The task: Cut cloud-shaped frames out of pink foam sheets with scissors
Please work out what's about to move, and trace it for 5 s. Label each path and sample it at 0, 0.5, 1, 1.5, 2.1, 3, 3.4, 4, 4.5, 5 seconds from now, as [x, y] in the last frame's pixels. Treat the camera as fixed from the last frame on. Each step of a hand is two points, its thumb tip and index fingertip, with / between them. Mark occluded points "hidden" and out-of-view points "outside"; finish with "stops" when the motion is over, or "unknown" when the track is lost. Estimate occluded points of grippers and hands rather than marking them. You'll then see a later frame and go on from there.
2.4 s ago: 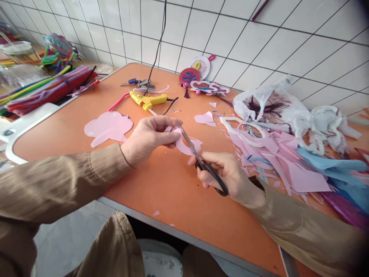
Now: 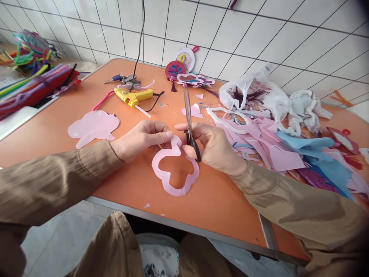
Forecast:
black-handled scissors: [190, 132] [210, 139] [195, 152] [191, 152] [191, 151] [189, 151] [186, 150] stops
pink foam cloud-shaped frame: [175, 165] [171, 152] [161, 133] [162, 136] [167, 145] [169, 150] [170, 152] stops
left hand: [184, 138]/[171, 145] [173, 127]/[161, 131] [158, 112]/[150, 119] [159, 115]/[153, 123] [168, 124]/[160, 115] [173, 127]/[167, 113] [176, 128]/[167, 114] [173, 129]/[167, 112] stops
right hand: [178, 149]/[173, 133] [192, 153]/[188, 137] [187, 167]/[183, 160] [179, 167]/[180, 159] [178, 164]/[180, 159] [177, 165]/[177, 158] [172, 164]/[176, 158] stops

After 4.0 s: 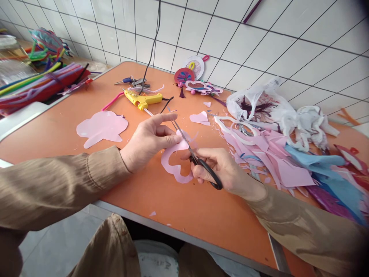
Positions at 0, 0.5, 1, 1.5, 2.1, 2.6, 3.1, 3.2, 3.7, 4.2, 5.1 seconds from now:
left hand: [184, 136]/[177, 117] [184, 135]/[176, 115] [183, 136]/[176, 117] [184, 136]/[177, 117] [184, 139]/[178, 119] [184, 137]/[177, 119] [185, 142]/[179, 121] stops

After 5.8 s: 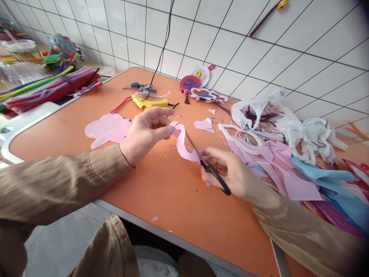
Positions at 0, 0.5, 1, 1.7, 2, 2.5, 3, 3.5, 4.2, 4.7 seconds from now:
black-handled scissors: [204, 162] [213, 147] [214, 142] [210, 153] [203, 155] [203, 155] [203, 155] hidden hidden hidden
pink foam cloud-shaped frame: [184, 144] [174, 135] [166, 148] [175, 154] [178, 158] [187, 164] [191, 164] [187, 173] [188, 167] [194, 166]
left hand: [179, 128]/[175, 115] [171, 120]/[172, 115] [177, 126]/[178, 112] [170, 121]/[177, 116] [178, 127]/[178, 124] [182, 124]/[181, 128] [188, 152]/[187, 138] [201, 154]/[189, 154] [205, 145]/[182, 157] [200, 136]/[183, 154]
right hand: [195, 174]/[198, 165] [204, 155]/[209, 146] [204, 149]/[212, 140] [209, 158]/[206, 148] [207, 153]/[203, 145] [197, 154]/[199, 161] [198, 150]/[204, 160] [193, 155]/[200, 164] [195, 151]/[205, 163] [199, 148]/[210, 160]

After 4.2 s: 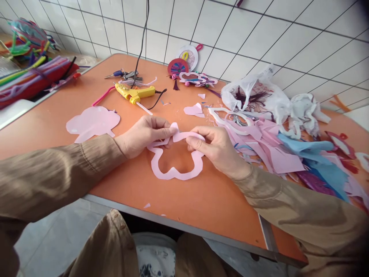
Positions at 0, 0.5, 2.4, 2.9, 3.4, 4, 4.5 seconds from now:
black-handled scissors: hidden hidden [239, 137] [210, 141] [209, 133] [203, 137] [199, 144]
pink foam cloud-shaped frame: [177, 154] [183, 152] [162, 109] [170, 121] [168, 125] [174, 132] [168, 134]
left hand: [190, 129]/[170, 144] [184, 120]/[172, 141] [155, 104]/[150, 111] [167, 113]/[162, 120] [166, 117]/[157, 119] [173, 129]/[169, 126] [165, 115]/[161, 127]
right hand: [183, 138]/[194, 148] [187, 134]/[199, 145] [243, 146]/[220, 136] [209, 159]/[194, 144] [216, 138]/[196, 141] [209, 143]/[189, 144] [201, 152]/[187, 149]

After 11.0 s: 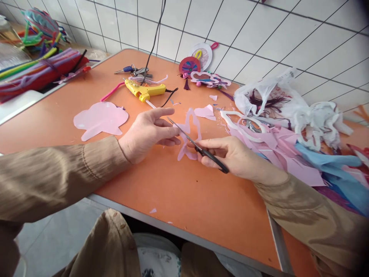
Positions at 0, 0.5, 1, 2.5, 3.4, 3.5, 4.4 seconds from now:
right hand: [194, 162]/[180, 149] [194, 162]/[181, 150] [194, 162]/[180, 150] [192, 161]/[184, 153] [193, 164]/[185, 156] [193, 166]/[186, 157] [206, 157]/[192, 156]

